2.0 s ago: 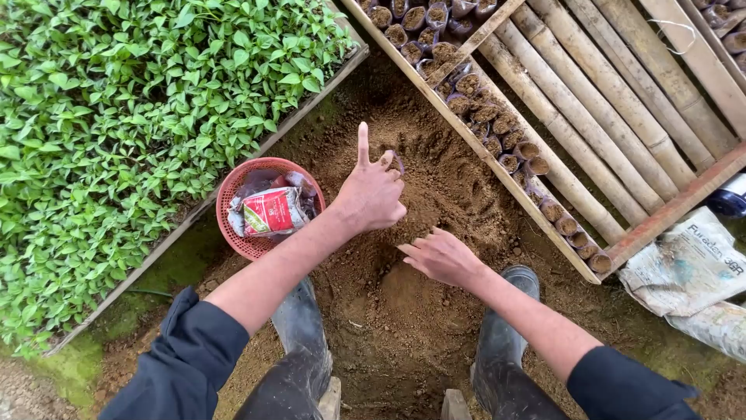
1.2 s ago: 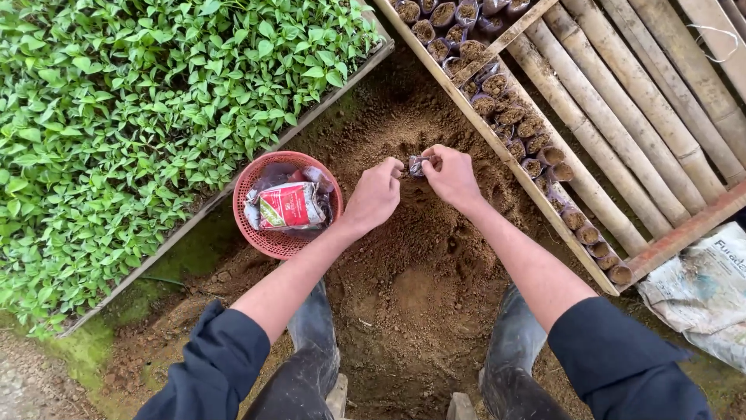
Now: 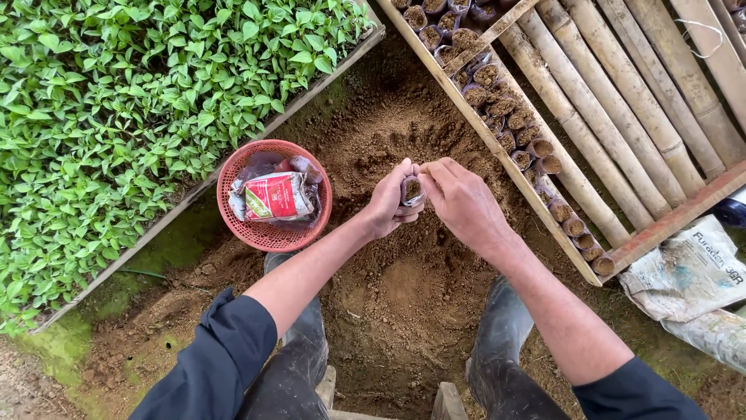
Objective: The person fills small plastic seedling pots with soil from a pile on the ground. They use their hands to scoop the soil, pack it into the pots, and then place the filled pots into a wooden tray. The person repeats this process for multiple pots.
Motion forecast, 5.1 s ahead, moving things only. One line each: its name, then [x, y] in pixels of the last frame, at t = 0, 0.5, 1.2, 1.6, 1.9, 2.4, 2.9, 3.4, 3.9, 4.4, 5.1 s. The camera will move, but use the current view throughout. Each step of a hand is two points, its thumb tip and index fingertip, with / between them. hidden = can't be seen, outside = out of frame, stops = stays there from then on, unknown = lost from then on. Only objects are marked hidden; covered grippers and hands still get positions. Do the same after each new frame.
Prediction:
small plastic seedling pot: [410, 190] [401, 176] [410, 185] [415, 188] [398, 174] [412, 184] [413, 185] [403, 180] [417, 185] [402, 178] [413, 181]
left hand: [411, 160]/[422, 184] [399, 144]/[414, 167] [406, 154]/[423, 178] [415, 156]/[431, 182] [395, 144]/[413, 167] [408, 152]/[423, 177] [418, 153]/[430, 177] [405, 153]/[416, 174] [419, 162]/[429, 180] [406, 154]/[415, 173] [413, 151]/[425, 173]
right hand: [424, 179]/[422, 176] [432, 168]/[429, 168] [437, 200]/[434, 196] [461, 196]/[459, 184] [429, 217]/[420, 213] [429, 199]/[416, 186] [457, 187]/[452, 178] [443, 212]/[435, 210] [435, 192]/[427, 185] [436, 220]/[431, 217] [407, 212]/[411, 181]

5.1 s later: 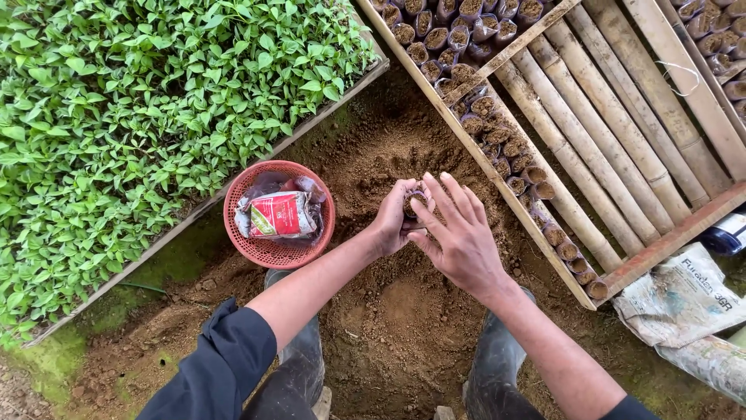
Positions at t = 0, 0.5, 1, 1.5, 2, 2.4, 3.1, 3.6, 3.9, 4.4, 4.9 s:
small plastic seedling pot: [414, 204] [415, 206] [413, 205] [416, 204] [412, 203] [402, 196] [412, 188] [427, 208] [428, 214] [423, 199] [393, 196]
left hand: [414, 177]/[425, 197] [421, 176]/[423, 201] [416, 184]/[428, 201] [412, 176]/[424, 198] [408, 177]/[421, 201] [400, 169]/[416, 187] [413, 163]/[427, 184] [427, 179]/[439, 197] [423, 185]/[439, 206] [415, 171]/[433, 189] [384, 177]/[399, 191]
right hand: [408, 235]/[413, 205] [406, 247]/[406, 210] [414, 239]/[417, 200] [411, 249]/[408, 210] [404, 246]/[404, 205] [430, 256]/[414, 236] [449, 247]/[440, 236] [440, 232]/[431, 225] [453, 238]/[464, 218] [425, 233]/[428, 226] [405, 233]/[400, 223]

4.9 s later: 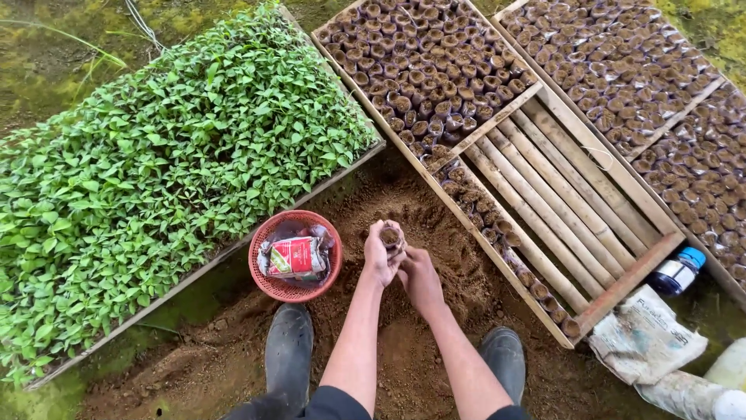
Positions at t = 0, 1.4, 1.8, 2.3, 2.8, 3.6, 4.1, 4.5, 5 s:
small plastic seedling pot: [390, 237] [403, 244] [401, 242] [405, 238] [416, 243] [424, 247] [435, 245] [480, 251] [532, 249]
left hand: [383, 222]/[395, 233] [401, 227]/[416, 239] [398, 225]/[416, 237] [398, 225]/[414, 238] [406, 227]/[421, 239] [391, 229]/[422, 242] [383, 238]/[437, 246] [413, 231]/[447, 253] [394, 244]/[386, 242]
right hand: [400, 274]/[395, 266] [416, 251]/[411, 241] [401, 257]/[405, 238] [399, 264]/[403, 241] [426, 279]/[412, 242] [415, 272]/[411, 241] [422, 270]/[419, 254] [464, 262]/[461, 253] [517, 256]/[521, 249]

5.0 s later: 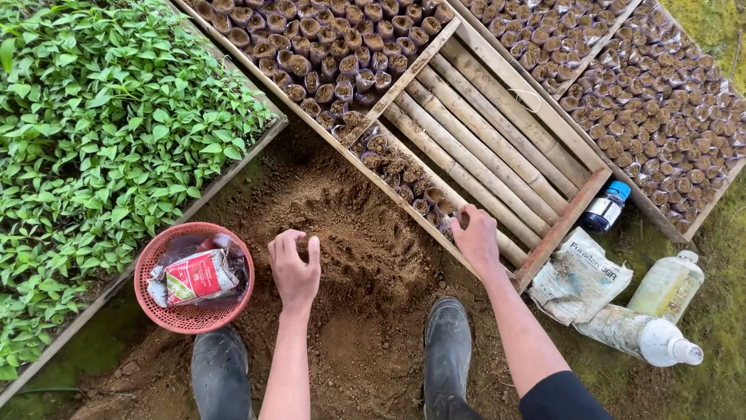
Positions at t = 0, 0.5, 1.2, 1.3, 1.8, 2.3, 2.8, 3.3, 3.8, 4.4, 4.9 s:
left hand: [314, 239]/[306, 237] [324, 255]/[307, 236] [323, 255]/[306, 235] [321, 255]/[306, 235] [336, 232]/[338, 231] [261, 229]/[269, 236] [190, 254]/[175, 268] [185, 245]/[194, 253] [182, 247]/[189, 249] [170, 249]/[172, 227] [174, 253]/[169, 225]
right hand: [452, 222]/[456, 214] [453, 222]/[457, 209] [455, 217]/[457, 205] [457, 215]/[460, 204] [350, 274]/[347, 262] [339, 310]/[312, 308] [342, 285]/[329, 280] [329, 292]/[324, 292] [333, 287]/[327, 288] [247, 272]/[236, 266] [199, 246]/[201, 243]

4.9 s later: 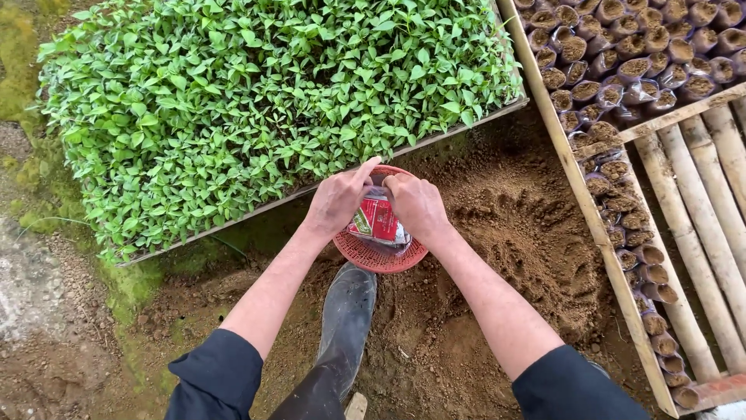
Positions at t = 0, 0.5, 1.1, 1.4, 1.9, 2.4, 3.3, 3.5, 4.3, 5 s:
small plastic seedling pot: [377, 190] [439, 217] [532, 292] [546, 306] [530, 320] [543, 314] [553, 310] [563, 308] [556, 304] [561, 297]
left hand: [368, 189]/[378, 163] [363, 194]/[397, 162] [397, 207]/[389, 197] [385, 193]/[378, 195] [542, 338]/[534, 299] [549, 294]/[543, 306] [544, 281]/[549, 274] [541, 267]/[552, 257] [558, 310]/[554, 268] [544, 288]/[535, 263]
right hand: [385, 191]/[386, 188] [458, 218]/[454, 223] [557, 309]/[544, 310] [560, 309]/[549, 310] [542, 315]/[535, 321] [569, 315]/[549, 316] [565, 307]/[557, 311] [578, 303]/[567, 310] [558, 309]/[558, 302] [544, 307]/[544, 293]

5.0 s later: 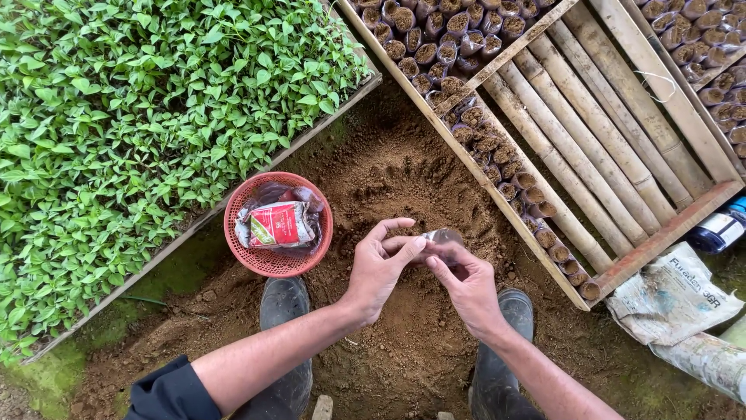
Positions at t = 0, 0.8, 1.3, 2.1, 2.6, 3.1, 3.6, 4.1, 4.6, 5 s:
small plastic seedling pot: [438, 244] [432, 245] [421, 252] hidden hidden [396, 250] [408, 239] [377, 214] [390, 237] [400, 253]
left hand: [419, 241]/[412, 222] [417, 246]/[400, 212] [416, 246]/[399, 215] [405, 302]/[392, 255] [412, 319]/[394, 272] [408, 302]/[388, 264] [419, 292]/[391, 277] [375, 245]/[363, 241] [378, 283]/[359, 271] [395, 291]/[383, 278]
right hand: [426, 258]/[424, 245] [429, 260]/[423, 242] [399, 273]/[393, 255] [454, 238]/[444, 238] [433, 243]/[440, 244] [445, 248]/[428, 237] [449, 240]/[439, 221] [391, 313]/[372, 291] [421, 259]/[403, 243] [430, 247]/[422, 239]

